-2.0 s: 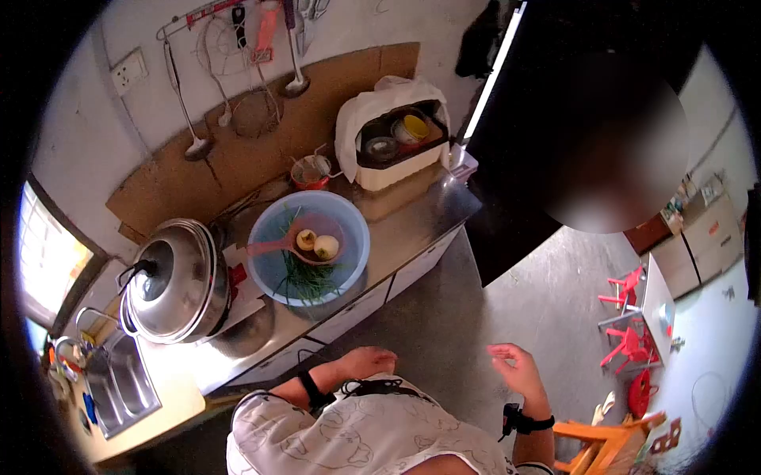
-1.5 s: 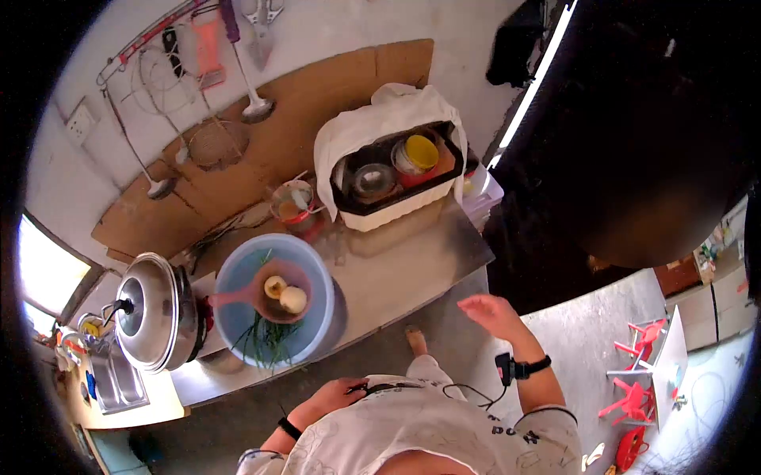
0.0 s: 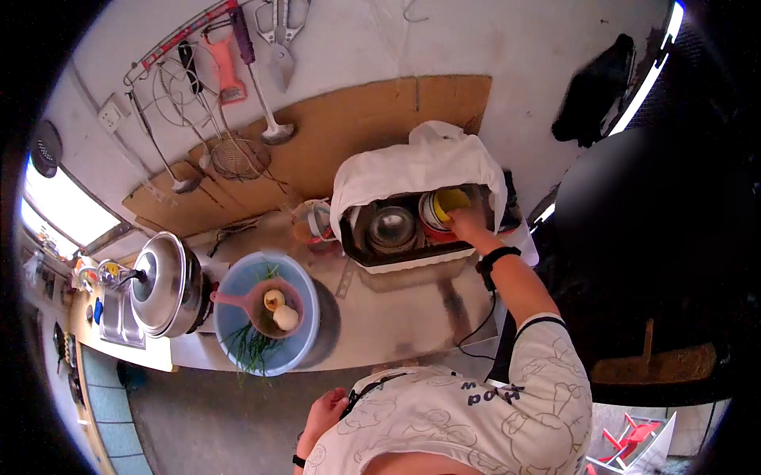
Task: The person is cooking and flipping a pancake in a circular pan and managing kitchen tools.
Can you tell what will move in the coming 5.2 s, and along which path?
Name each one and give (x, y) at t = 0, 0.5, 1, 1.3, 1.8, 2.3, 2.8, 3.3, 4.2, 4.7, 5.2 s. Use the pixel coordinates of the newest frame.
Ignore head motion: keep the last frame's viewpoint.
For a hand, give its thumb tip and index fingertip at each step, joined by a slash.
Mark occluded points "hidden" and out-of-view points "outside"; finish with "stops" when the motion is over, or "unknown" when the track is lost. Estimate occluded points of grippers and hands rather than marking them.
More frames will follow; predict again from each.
yellow plastic bowl: (451, 204) (456, 213) (375, 359) (388, 405) (468, 443) (567, 473) (642, 424) (669, 382) (706, 327) (706, 298) (710, 285)
left hand: (345, 397)/(343, 389) (336, 392)/(335, 382) (341, 364)/(350, 350) (383, 389)/(390, 379) (469, 439)/(472, 428) (568, 461)/(568, 458) (641, 415)/(639, 413) (668, 375)/(666, 372) (706, 321)/(702, 320) (705, 292)/(702, 291) (709, 281)/(706, 279)
right hand: (444, 222)/(447, 214) (458, 230)/(465, 227) (393, 380)/(395, 379) (398, 423)/(404, 423) outside outside outside/(626, 474) (676, 432)/(675, 430) (710, 362)/(710, 361) (718, 294)/(718, 290) (720, 265)/(720, 262)

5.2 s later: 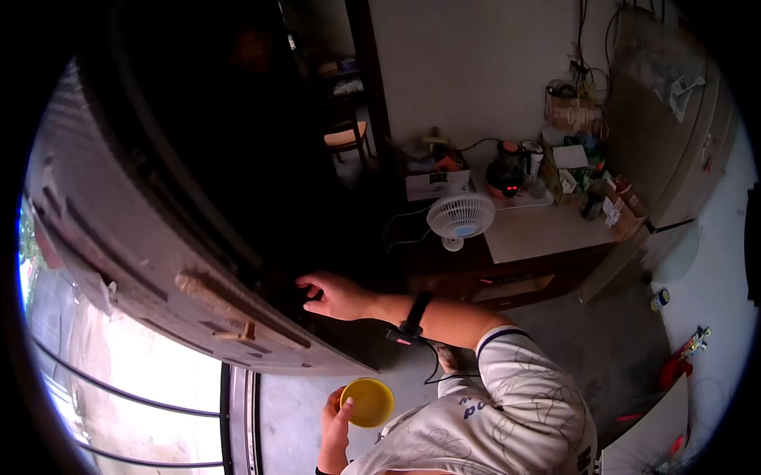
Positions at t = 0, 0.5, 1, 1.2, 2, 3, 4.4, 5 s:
yellow plastic bowl: (366, 403) (340, 303) (352, 261) (347, 256) (349, 262) (396, 419) hidden hidden
pale disposable chopsticks: hidden hidden (452, 147) (452, 147) (455, 146) (393, 268) hidden hidden
red and clear chopstick wrapper: hidden hidden (452, 147) (452, 147) (455, 146) (393, 268) hidden hidden
left hand: (351, 395)/(347, 385) (324, 298)/(323, 298) (342, 252)/(339, 257) (342, 245)/(338, 253) (342, 248)/(338, 256) (385, 435)/(376, 433) unknown
right hand: (307, 305)/(300, 280) (384, 147)/(374, 136) (465, 126)/(463, 128) (458, 148)/(455, 148) (460, 140)/(458, 140) (387, 252)/(386, 249) unknown

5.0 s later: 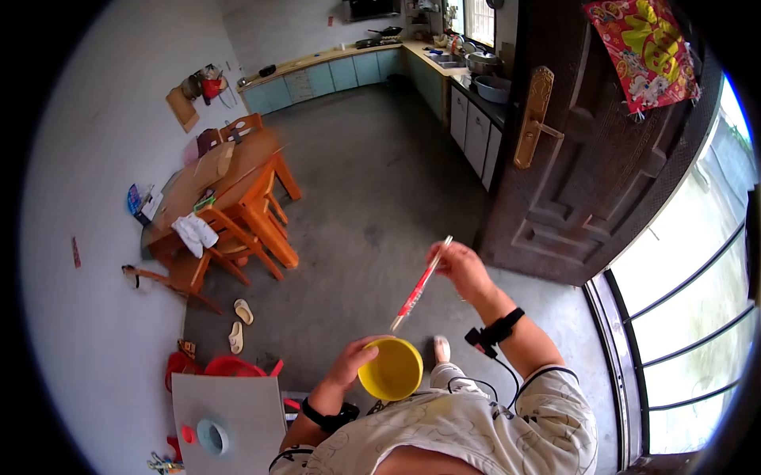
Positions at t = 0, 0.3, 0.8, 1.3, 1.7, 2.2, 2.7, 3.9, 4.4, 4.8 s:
yellow plastic bowl: (390, 368) (365, 276) (360, 169) (373, 106) (361, 98) (356, 71) (361, 67) (365, 50) stops
pale disposable chopsticks: (422, 283) (449, 177) (415, 118) (413, 91) (419, 74) (424, 79) (419, 65) (399, 43) (402, 57) (402, 60)
red and clear chopstick wrapper: (416, 293) (374, 216) (368, 135) (391, 90) (398, 76) (408, 79) (410, 65) (390, 43) (394, 57) (394, 63)
left hand: (376, 346)/(390, 337) (350, 264)/(362, 263) (349, 159)/(357, 164) (370, 98)/(378, 105) (354, 93)/(359, 97) (351, 68)/(354, 71) (356, 64)/(358, 67) (362, 47)/(364, 50) stops
right hand: (442, 244)/(432, 250) (470, 149)/(462, 152) (403, 111)/(403, 116) (403, 86)/(404, 88) (410, 68)/(411, 71) (420, 73)/(420, 75) (417, 61)/(417, 63) (398, 41)/(397, 41) (402, 55)/(402, 56) (401, 60)/(401, 62)

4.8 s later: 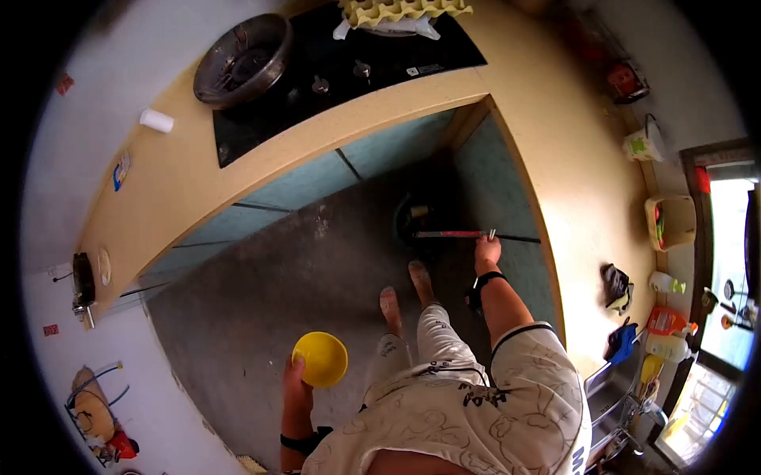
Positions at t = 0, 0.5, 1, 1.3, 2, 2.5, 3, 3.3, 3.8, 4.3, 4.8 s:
yellow plastic bowl: (320, 359) (333, 344) (327, 336) (317, 343) (198, 344) (133, 384) (141, 391) (128, 356) (128, 242) (120, 239) (107, 250)
pale disposable chopsticks: (491, 237) (460, 224) (454, 204) (453, 243) (147, 383) (93, 280) (110, 364) (112, 351) (121, 239) (115, 238) (95, 269)
left hand: (300, 355)/(307, 344) (315, 331)/(317, 324) (304, 332)/(313, 320) (288, 352)/(293, 336) (169, 365)/(166, 343) (130, 387)/(121, 400) (129, 407)/(131, 396) (117, 374)/(121, 366) (116, 379)/(118, 374) (113, 384)/(116, 381) (102, 368)/(104, 365)
right hand: (483, 229)/(482, 235) (456, 224)/(454, 227) (482, 179)/(463, 176) (524, 182)/(483, 173) (129, 365)/(143, 357) (80, 248)/(88, 259) (114, 373)/(117, 365) (114, 353)/(115, 346) (124, 243)/(128, 238) (116, 242)/(120, 237) (95, 266)/(93, 261)

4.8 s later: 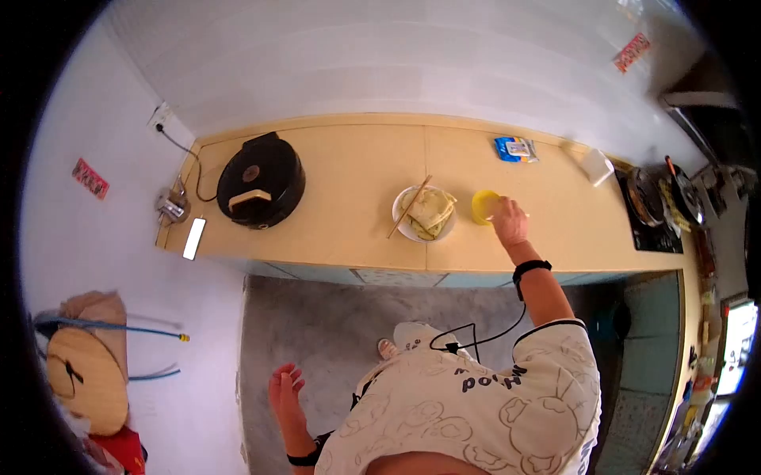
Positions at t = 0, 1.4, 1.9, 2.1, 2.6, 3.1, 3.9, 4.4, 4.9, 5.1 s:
pale disposable chopsticks: (504, 216) (488, 204) stops
brown wooden chopsticks: (409, 207) (409, 207) (409, 207) (409, 207) (390, 191) (350, 218) (311, 200) (280, 194) (255, 189) (246, 187)
black round electric griddle lid: (258, 179) (258, 179) (258, 179) (258, 179) (260, 178) (249, 136) (262, 103) (267, 100) (246, 98) (246, 98)
left hand: (284, 371)/(286, 364) (228, 210)/(223, 198) (237, 209)/(236, 201) (238, 210)/(236, 201) (236, 205)/(232, 202) (218, 115)/(213, 121) (221, 67)/(230, 74) (215, 66)/(222, 72) (186, 109)/(190, 106) (205, 136)/(207, 133)
right hand: (491, 211)/(493, 201) (452, 203)/(458, 179) (409, 238)/(415, 225) (402, 232)/(403, 214) (364, 210)/(366, 199) (347, 205)/(351, 196) (310, 204)/(314, 205) (259, 180)/(265, 182) (244, 191)/(246, 188) (241, 192)/(241, 189)

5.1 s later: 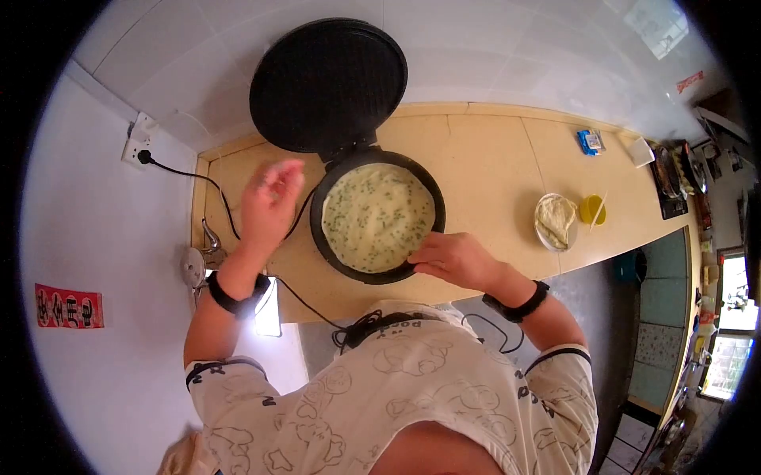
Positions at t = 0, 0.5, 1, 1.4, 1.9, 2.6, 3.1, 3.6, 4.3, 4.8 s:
brown wooden chopsticks: (419, 252) (429, 265) (421, 253) (439, 260) (430, 262) (451, 248) (430, 264) (423, 261) (406, 253) (408, 250)
left hand: (297, 173)/(296, 165) (343, 195)/(343, 191) (374, 223)/(372, 219) (398, 246)/(390, 243) (396, 241)/(387, 239) (383, 227)/(375, 229) (356, 193)/(352, 193) (360, 191)/(362, 189) (368, 186)/(366, 186) (370, 192)/(373, 192)
right hand: (423, 265)/(417, 259) (435, 268)/(434, 258) (438, 284)/(433, 276) (454, 269)/(454, 260) (433, 284)/(433, 277) (469, 254)/(464, 245) (437, 282)/(434, 272) (433, 282)/(432, 273) (427, 291)/(419, 280) (431, 289)/(421, 279)

